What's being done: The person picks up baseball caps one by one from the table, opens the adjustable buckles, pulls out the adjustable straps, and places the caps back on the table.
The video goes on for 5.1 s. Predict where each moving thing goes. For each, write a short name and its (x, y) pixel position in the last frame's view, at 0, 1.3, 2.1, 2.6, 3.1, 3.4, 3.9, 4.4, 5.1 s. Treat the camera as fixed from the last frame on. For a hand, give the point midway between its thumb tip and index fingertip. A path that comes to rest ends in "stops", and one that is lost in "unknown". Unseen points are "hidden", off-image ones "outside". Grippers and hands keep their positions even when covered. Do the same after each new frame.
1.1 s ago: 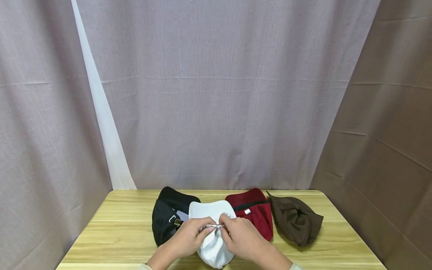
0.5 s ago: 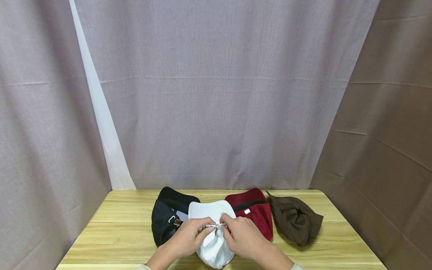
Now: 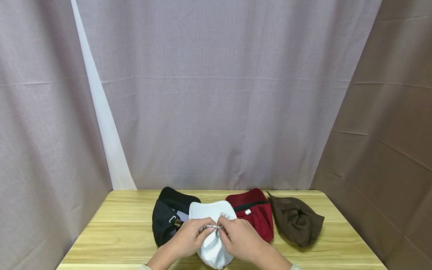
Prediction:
left hand: (224, 228) (224, 228) (224, 228) (224, 228) (224, 228) (223, 228) (221, 229) (216, 230) (201, 224)
right hand: (227, 228) (226, 228) (231, 227) (226, 227) (226, 228) (227, 228) (234, 225) stops

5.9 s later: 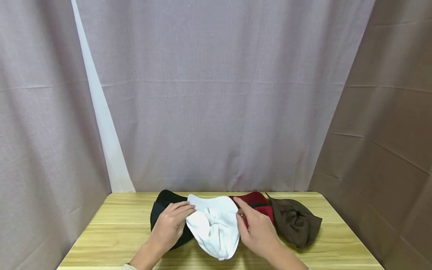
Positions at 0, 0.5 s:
white baseball cap: (213, 226) (198, 215)
left hand: (198, 211) (177, 202)

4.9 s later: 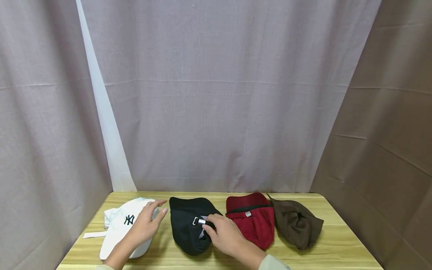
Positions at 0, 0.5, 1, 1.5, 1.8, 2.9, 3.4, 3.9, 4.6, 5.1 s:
left hand: (175, 204) (200, 212) (207, 226) (210, 227) (210, 227) (210, 227) (211, 227) (210, 225) (207, 226) (207, 228)

